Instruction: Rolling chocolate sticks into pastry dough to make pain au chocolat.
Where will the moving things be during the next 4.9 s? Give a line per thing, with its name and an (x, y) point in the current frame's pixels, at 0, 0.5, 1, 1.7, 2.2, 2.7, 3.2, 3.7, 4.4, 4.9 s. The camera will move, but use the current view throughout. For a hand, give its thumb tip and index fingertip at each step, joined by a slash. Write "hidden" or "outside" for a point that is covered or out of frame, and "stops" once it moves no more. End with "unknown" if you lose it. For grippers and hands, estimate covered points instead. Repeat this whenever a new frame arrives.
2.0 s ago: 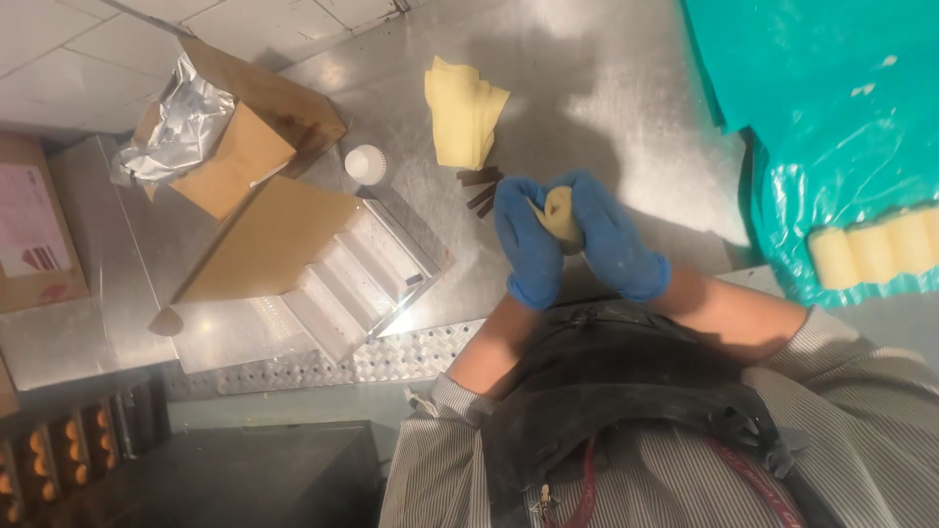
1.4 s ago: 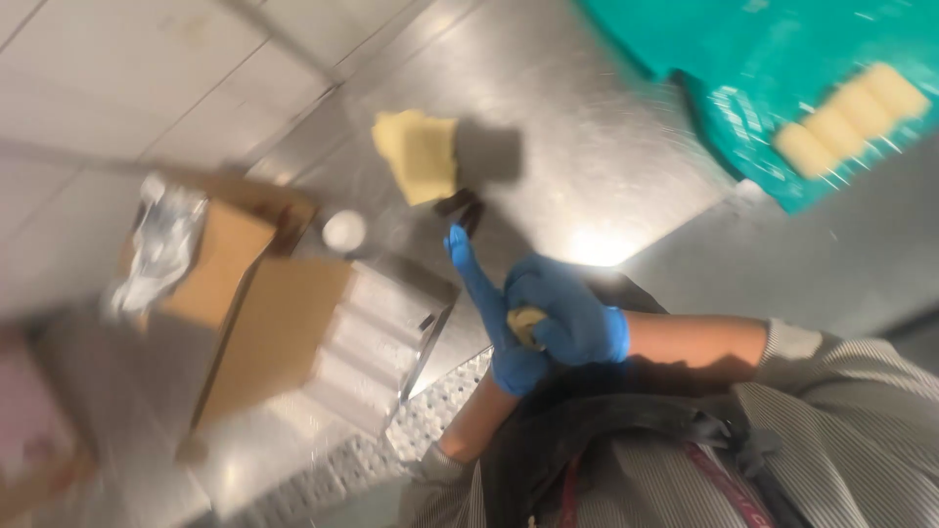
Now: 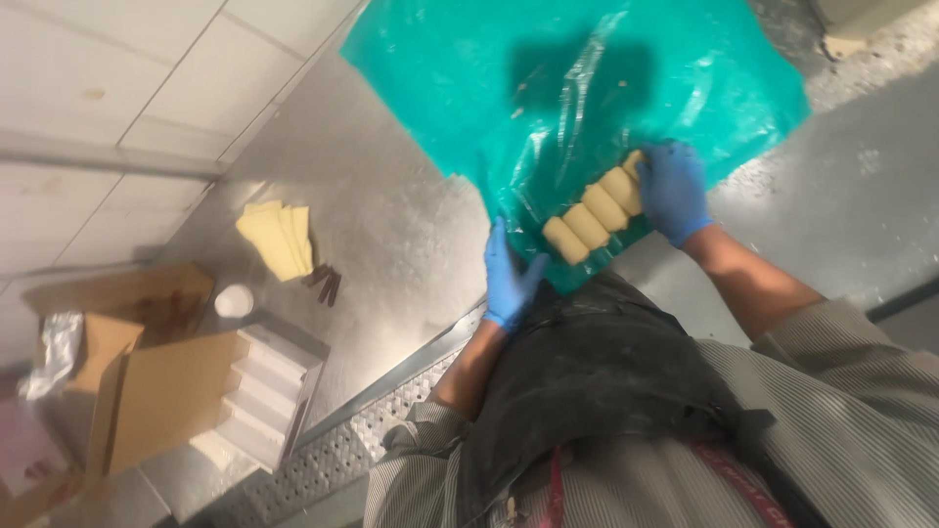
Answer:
rolled pastry dough: (637, 166) (614, 161) (613, 182) stops
pastry dough piece: (271, 242) (271, 242) (280, 190) (407, 208) (440, 217) stops
dark chocolate stick: hidden hidden hidden hidden hidden (364, 260) (467, 239) stops
left hand: (550, 257)/(500, 218) (326, 250)/(307, 256) (312, 212)/(293, 209) (407, 204)/(409, 200) (392, 280)/(373, 275) (357, 279)/(354, 259) (465, 253)/(455, 242) (474, 269)/(474, 257) (460, 248)/(460, 242) (460, 250)/(458, 247)
right hand: (635, 165)/(640, 151) (631, 161)/(628, 143) (548, 202)/(541, 187) (425, 198)/(427, 200) (502, 237)/(508, 237) (486, 231)/(490, 229) (473, 226)/(472, 221) (476, 225)/(472, 223) (469, 230)/(471, 226) (473, 235)/(482, 232)

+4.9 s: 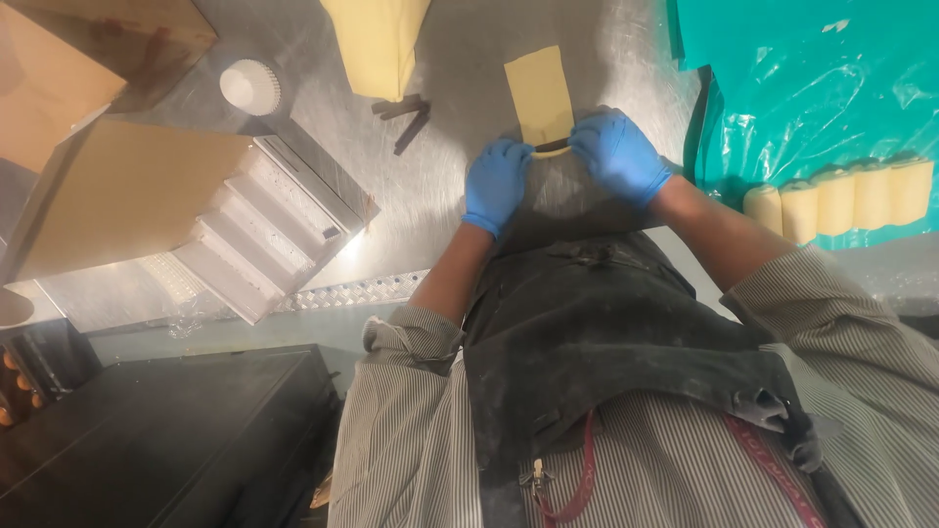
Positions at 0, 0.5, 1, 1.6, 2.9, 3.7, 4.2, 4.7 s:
dark chocolate stick: hidden hidden (421, 133) (476, 152) hidden hidden hidden hidden
left hand: (531, 158)/(526, 151) (551, 190)/(553, 158) (436, 153)/(418, 135) (468, 173)/(463, 149) (531, 153)/(531, 120) (535, 150)/(534, 126) (532, 137)/(534, 105) (514, 120)/(517, 105)
right hand: (567, 150)/(574, 149) (551, 178)/(559, 176) (554, 182)/(554, 146) (580, 160)/(572, 142) (558, 145)/(556, 138) (560, 143)/(549, 120) (546, 135)/(542, 107) (538, 133)/(518, 103)

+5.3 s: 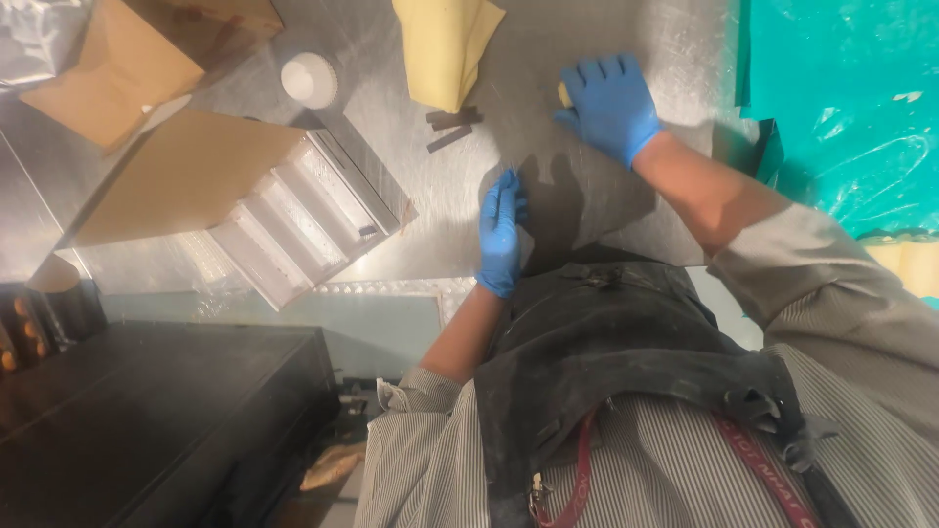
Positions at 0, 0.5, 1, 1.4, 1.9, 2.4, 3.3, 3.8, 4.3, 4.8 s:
pastry dough piece: (568, 95) (592, 220) outside (936, 181) outside hidden hidden hidden hidden hidden
pastry dough piece: hidden (457, 12) (457, 12) (457, 12) (457, 12) outside (610, 125) (581, 128) stops
dark chocolate stick: (449, 138) (449, 138) (449, 138) (449, 138) (449, 138) (449, 138) (449, 138) (440, 134) (594, 166) (585, 165)
left hand: (508, 197)/(513, 174) (532, 162)/(593, 124) (827, 255)/(852, 180) (821, 235)/(869, 162) (532, 62)/(503, 32) (433, 11)/(410, 2) (595, 142)/(579, 118) (440, 144)/(429, 133) (592, 190)/(591, 161) (570, 195)/(573, 186)
right hand: (562, 108)/(573, 75) (594, 265)/(610, 163) outside (917, 188)/outside outside (878, 213)/(895, 193) (624, 141)/(624, 125) (646, 216)/(640, 212) (633, 156)/(634, 143) (600, 165)/(601, 153)

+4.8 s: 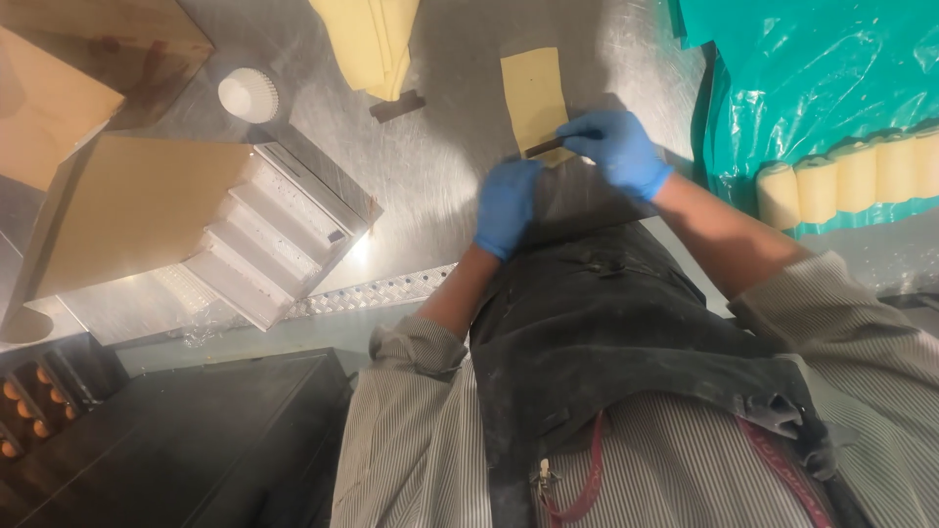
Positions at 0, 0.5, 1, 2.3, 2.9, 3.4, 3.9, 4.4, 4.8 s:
dark chocolate stick: (398, 104) (398, 104) (398, 104) (398, 104) (400, 118) (455, 139) (527, 147) (550, 128) (548, 134)
dark chocolate stick: (399, 110) (399, 110) (399, 110) (399, 110) (397, 128) (456, 143) (517, 151) (456, 157) (456, 157)
left hand: (539, 178)/(540, 168) (532, 148)/(535, 140) (379, 60)/(336, 35) (530, 147)/(527, 119) (454, 130)/(444, 107) (465, 142)/(459, 143) (527, 150)/(525, 139) (522, 161)/(536, 128) (520, 156)/(532, 132)
right hand: (563, 142)/(561, 129) (562, 140)/(560, 133) (639, 149)/(636, 132) (551, 130)/(566, 128) (544, 195)/(544, 151) (574, 170)/(579, 135) (541, 133)/(532, 125) (562, 125)/(559, 117) (555, 128)/(562, 122)

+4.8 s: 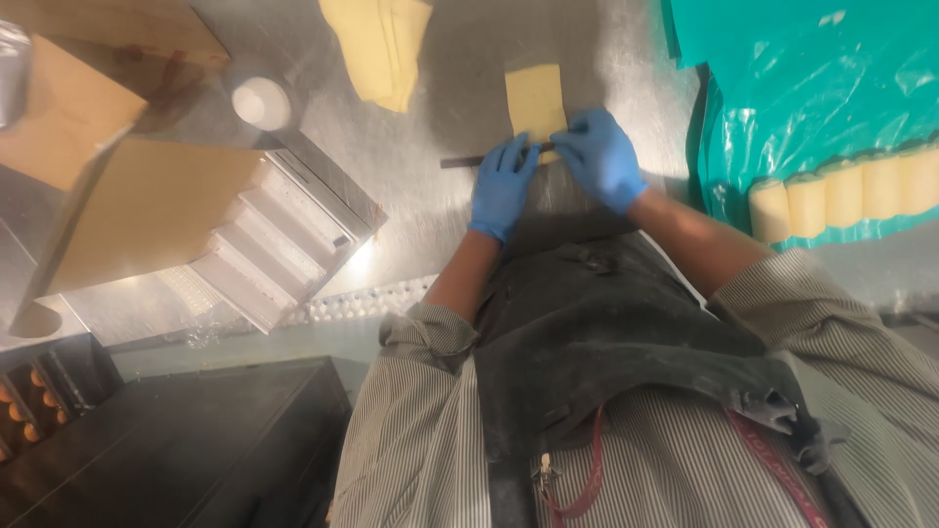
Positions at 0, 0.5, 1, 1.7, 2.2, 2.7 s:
pastry dough piece: (537, 111) (527, 106) (529, 100) (540, 96) (515, 89) (687, 250)
left hand: (519, 168)/(531, 145) (534, 160)/(542, 136) (526, 135)/(529, 106) (516, 171)/(504, 143) (467, 172)/(494, 152) (533, 125)/(636, 98)
right hand: (553, 141)/(560, 136) (543, 140)/(549, 135) (547, 129)/(548, 117) (522, 167)/(526, 114) (499, 114)/(522, 82) (612, 240)/(616, 208)

